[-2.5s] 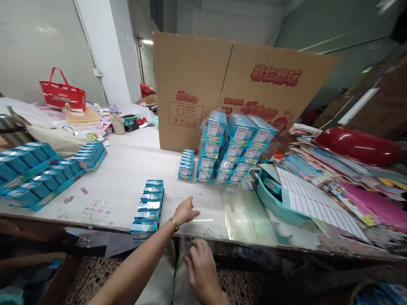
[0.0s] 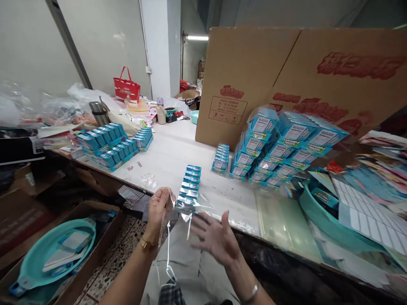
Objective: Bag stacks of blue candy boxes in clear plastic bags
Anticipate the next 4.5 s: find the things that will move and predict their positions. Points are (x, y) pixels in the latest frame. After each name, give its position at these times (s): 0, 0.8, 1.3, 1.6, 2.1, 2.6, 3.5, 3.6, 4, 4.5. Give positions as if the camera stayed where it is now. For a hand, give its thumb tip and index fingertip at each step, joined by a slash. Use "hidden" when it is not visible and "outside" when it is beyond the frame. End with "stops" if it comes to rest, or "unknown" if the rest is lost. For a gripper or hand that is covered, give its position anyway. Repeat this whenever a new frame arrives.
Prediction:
tray of blue candy boxes: (189, 188) (189, 188) (189, 188) (189, 188) (197, 159) (197, 160) (201, 191) stops
clear plastic bag: (188, 250) (170, 269) (171, 247) (181, 241) (208, 132) (198, 155) (201, 195) stops
left hand: (170, 191)/(170, 198) (173, 209)/(175, 211) (174, 198)/(172, 207) (176, 198)/(177, 206) (191, 147)/(190, 151) (190, 161)/(185, 165) (190, 174)/(191, 169) (188, 170)/(189, 166) (195, 162)/(195, 169) (180, 182)/(178, 181)
right hand: (227, 209)/(203, 210) (205, 218)/(194, 220) (200, 202)/(200, 206) (197, 203)/(196, 210) (206, 147)/(207, 152) (202, 164)/(201, 167) (208, 181)/(207, 178) (211, 176)/(210, 173) (206, 165)/(204, 171) (223, 188)/(217, 187)

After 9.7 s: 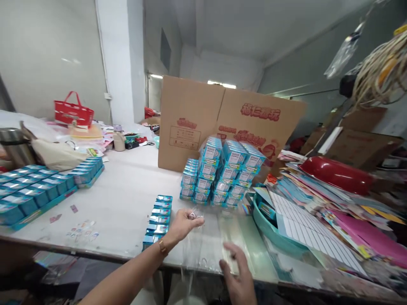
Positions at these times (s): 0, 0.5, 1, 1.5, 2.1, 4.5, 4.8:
tray of blue candy boxes: (158, 220) (158, 220) (158, 220) (158, 220) (158, 220) (166, 199) (166, 197)
clear plastic bag: (202, 250) (172, 253) (170, 259) (155, 296) outside (170, 180) (171, 178)
left hand: (206, 221)/(195, 225) (162, 203)/(166, 199) (157, 207)/(158, 207) (168, 206)/(169, 204) (152, 216)/(154, 221) unknown
right hand: (218, 259)/(220, 250) (193, 215)/(198, 222) (186, 220)/(187, 198) (181, 219)/(184, 223) (179, 231)/(177, 241) (172, 190)/(170, 193) (173, 187)/(171, 190)

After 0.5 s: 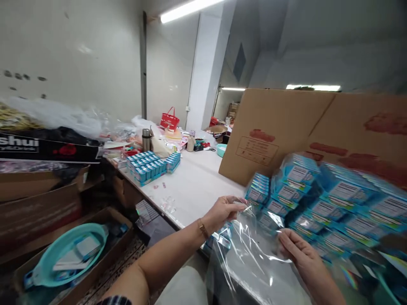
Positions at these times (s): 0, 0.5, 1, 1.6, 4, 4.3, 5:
tray of blue candy boxes: (220, 239) (220, 239) (220, 239) (220, 239) (231, 204) stops
clear plastic bag: (251, 258) (255, 263) (237, 285) (210, 282) (237, 187) (239, 185) (236, 187)
left hand: (249, 206)/(248, 204) (244, 208)/(240, 208) (250, 211)/(249, 209) (230, 213)/(231, 218) unknown
right hand: (280, 234)/(282, 245) (271, 235)/(270, 213) (266, 231)/(265, 237) (256, 242)/(252, 251) (238, 198)/(236, 200) (241, 195)/(238, 198) (240, 194)/(237, 197)

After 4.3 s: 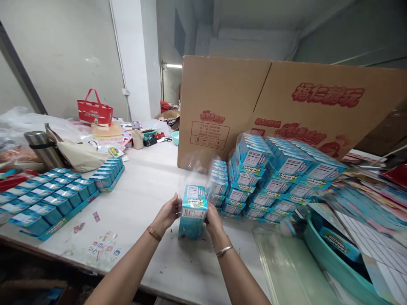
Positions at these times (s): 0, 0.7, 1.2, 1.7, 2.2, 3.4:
tray of blue candy boxes: (193, 211) (192, 211) (192, 210) (192, 213) (201, 275) (201, 282)
clear plastic bag: (197, 186) (195, 191) (193, 203) (193, 207) (202, 283) (201, 289)
right hand: (201, 199)/(199, 203) (200, 199)/(198, 201) (197, 208)/(195, 212) (201, 212)/(199, 216) (208, 244)/(204, 234) (235, 256)/(226, 245)

